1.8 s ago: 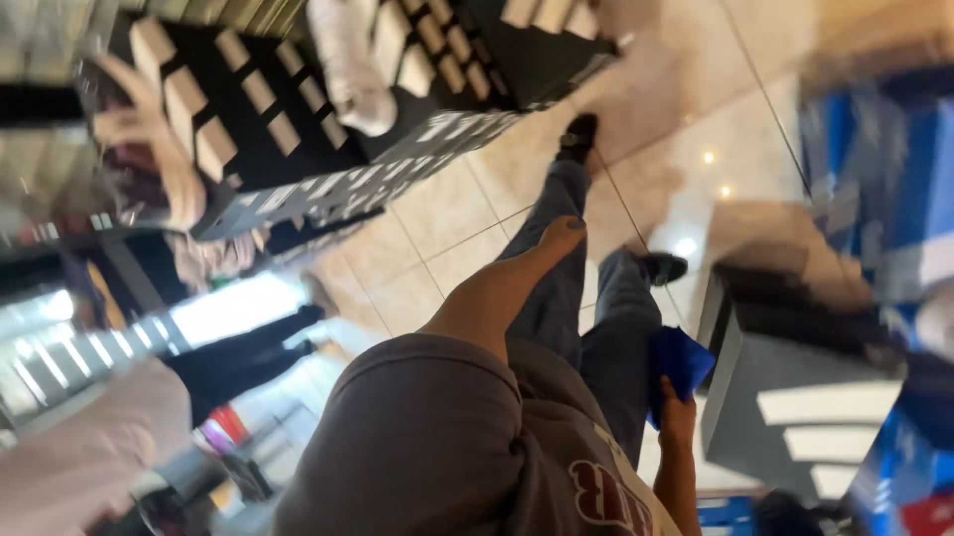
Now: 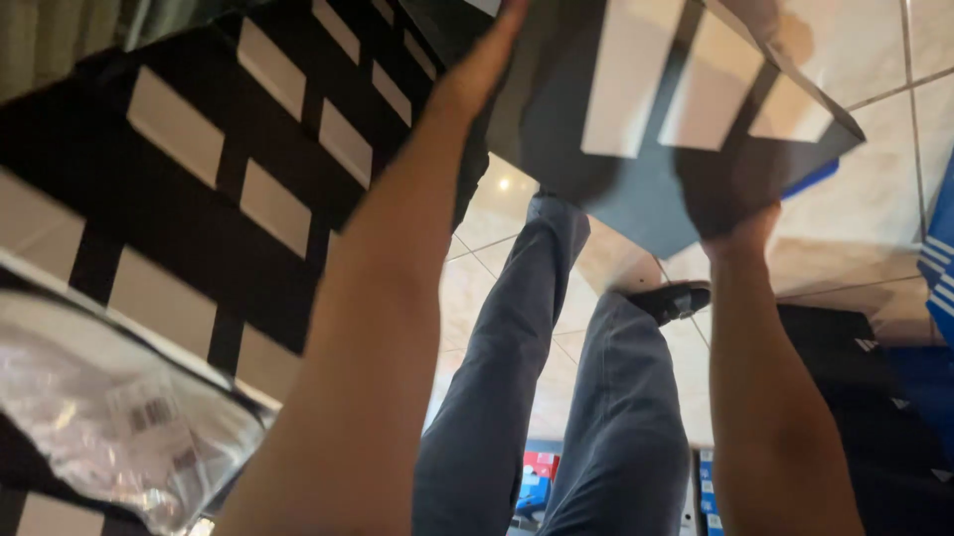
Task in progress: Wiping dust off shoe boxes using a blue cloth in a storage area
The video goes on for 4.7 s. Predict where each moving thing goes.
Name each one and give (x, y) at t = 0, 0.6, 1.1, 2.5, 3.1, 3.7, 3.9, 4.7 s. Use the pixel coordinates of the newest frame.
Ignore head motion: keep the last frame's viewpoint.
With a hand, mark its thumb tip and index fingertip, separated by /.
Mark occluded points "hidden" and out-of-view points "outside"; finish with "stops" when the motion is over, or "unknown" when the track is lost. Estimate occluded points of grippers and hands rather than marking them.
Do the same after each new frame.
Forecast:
blue cloth: (809, 179) outside outside outside outside outside outside hidden
black shoe box with white stripes: (663, 112) outside hidden hidden hidden hidden hidden outside
left hand: outside (693, 426)/(673, 288) outside unknown
right hand: (797, 171)/(761, 156) outside/(932, 417) outside outside outside outside outside unknown

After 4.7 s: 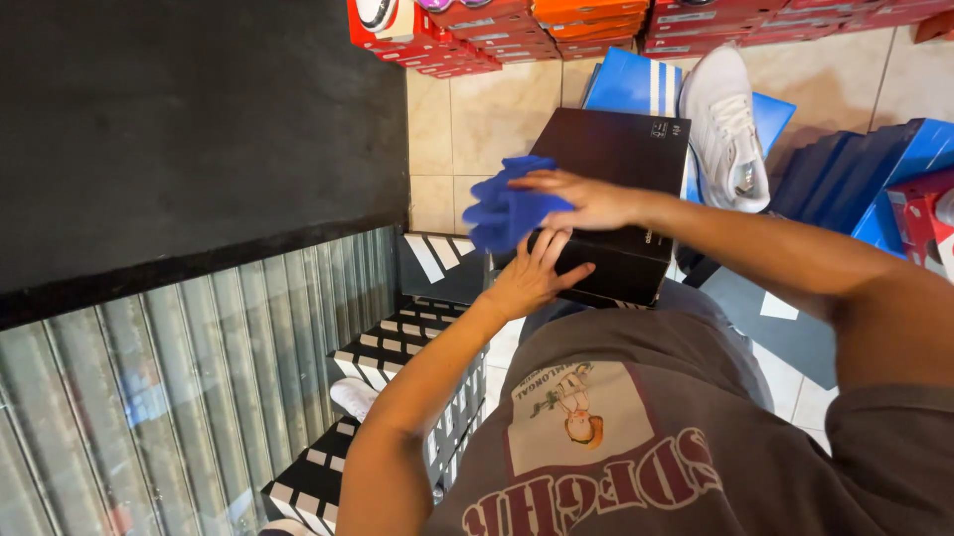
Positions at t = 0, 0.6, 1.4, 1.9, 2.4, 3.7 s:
blue cloth: (510, 205) (505, 196) (566, 272) (581, 329) (798, 399) (593, 333)
black shoe box with white stripes: (608, 194) (596, 201) (582, 238) (616, 304) (700, 347) (593, 329)
left hand: (553, 294)/(598, 266) (553, 295)/(594, 264) (494, 276)/(454, 254) (545, 316)/(506, 287) (635, 337)/(594, 286) (477, 354)/(476, 351)
right hand: (537, 217)/(523, 179) (529, 219)/(513, 180) (568, 319)/(588, 263) (583, 373)/(583, 324) (800, 397)/(781, 395) (590, 339)/(606, 328)

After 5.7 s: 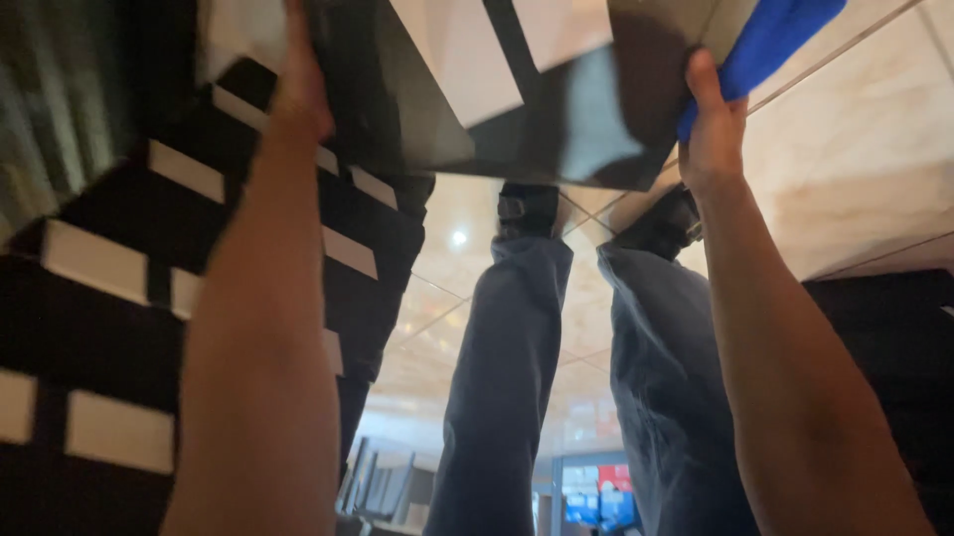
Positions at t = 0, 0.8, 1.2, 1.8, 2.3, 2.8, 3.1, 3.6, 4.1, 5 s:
blue cloth: (775, 42) outside hidden hidden outside outside hidden hidden hidden outside
black shoe box with white stripes: (499, 74) (644, 261) (861, 215) outside outside outside outside outside outside outside
right hand: (702, 57)/(709, 30) outside unknown

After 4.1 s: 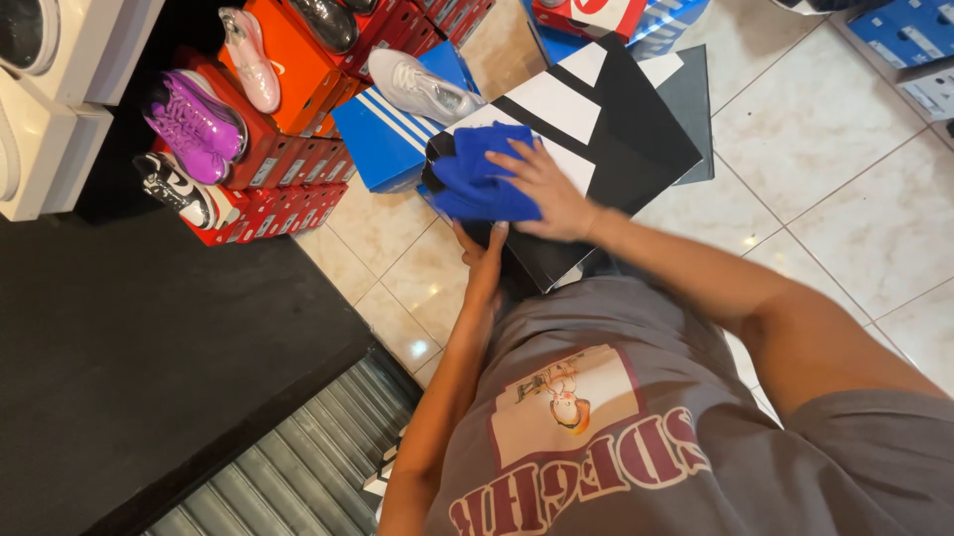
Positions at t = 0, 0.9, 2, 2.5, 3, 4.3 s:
blue cloth: (480, 176) (839, 78) (570, 80) (489, 151) (532, 202) (860, 115)
black shoe box with white stripes: (566, 161) (558, 174) (590, 194) (592, 191) (595, 180) (678, 172)
left hand: (503, 219)/(454, 224) (552, 267)/(481, 202) (565, 281)/(601, 269) (575, 287)/(604, 277) (573, 281)/(604, 272) (557, 214)/(535, 188)
right hand: (511, 222)/(496, 161) (823, 95)/(823, 90) (571, 119)/(564, 77) (528, 169)/(506, 138) (570, 215)/(535, 186) (837, 156)/(846, 138)

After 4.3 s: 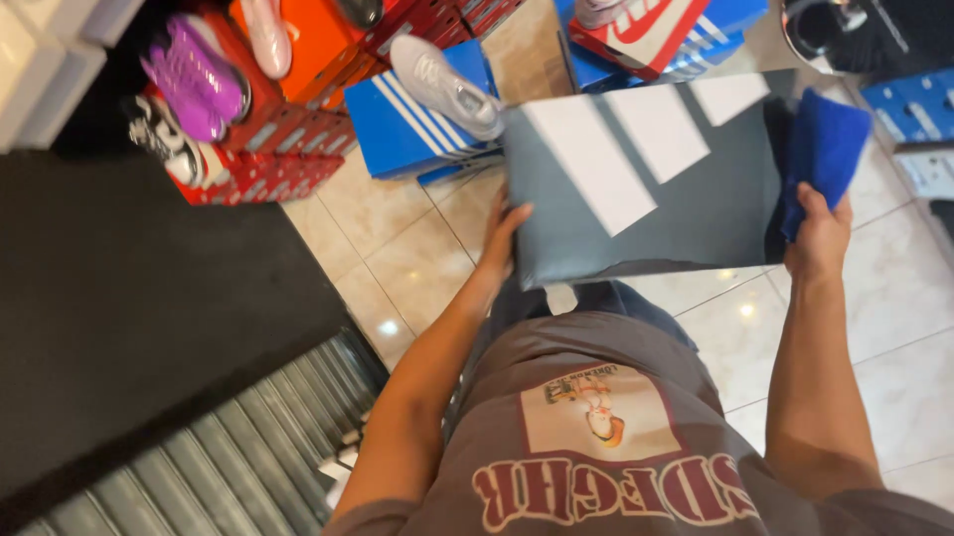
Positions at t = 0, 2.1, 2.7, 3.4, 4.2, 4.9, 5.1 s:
blue cloth: (824, 152) (555, 363) (443, 414) (455, 412) (393, 367) (382, 376) (385, 366)
black shoe box with white stripes: (648, 179) (508, 205) stops
white sneaker in plastic wrap: hidden (365, 468) (429, 489) (419, 457) (374, 415) (336, 439) (354, 382)
left hand: (531, 207)/(514, 180) (385, 468)/(381, 486) (449, 473)/(448, 438) (465, 415)/(451, 394) (396, 385)/(432, 361) (421, 389)/(394, 378) (433, 371)/(401, 357)
right hand: (799, 188)/(810, 172) (566, 383)/(575, 364) (458, 428)/(471, 400) (492, 430)/(445, 404) (420, 396)/(401, 354) (406, 396)/(379, 365) (411, 382)/(381, 357)

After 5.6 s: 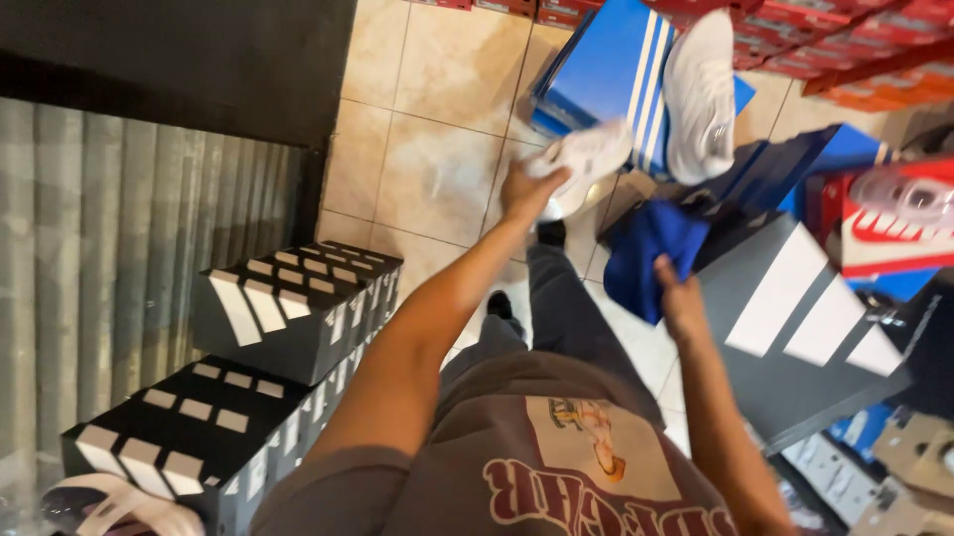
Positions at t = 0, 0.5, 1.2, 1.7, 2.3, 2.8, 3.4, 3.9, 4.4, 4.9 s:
blue cloth: (653, 256) (636, 278) (701, 36) (539, 145) (570, 237) (360, 299) (353, 291) (392, 274) (431, 257) (457, 228)
white sneaker in plastic wrap: (581, 164) (635, 47) (725, 180) (725, 180) (725, 180) (725, 180) (725, 180) (725, 180) (725, 180) hidden
black shoe box with white stripes: (261, 320) (261, 320) (261, 320) (261, 320) (261, 320) (261, 320) (261, 320) (267, 290) (285, 276) (240, 376)
left hand: (570, 176)/(533, 166) (610, 117)/(582, 88) (463, 321)/(455, 320) (461, 331)/(456, 334) (404, 311)/(402, 333) (396, 323)/(382, 322) (389, 319)/(379, 317) (361, 331)/(378, 331) (400, 298)/(364, 317) (410, 384)/(407, 332)
right hand: (657, 256)/(660, 255) (629, 279)/(635, 282) (730, 26)/(715, 23) (534, 141)/(548, 138) (565, 245)/(580, 233) (382, 329)/(357, 326) (388, 309)/(346, 307) unknown

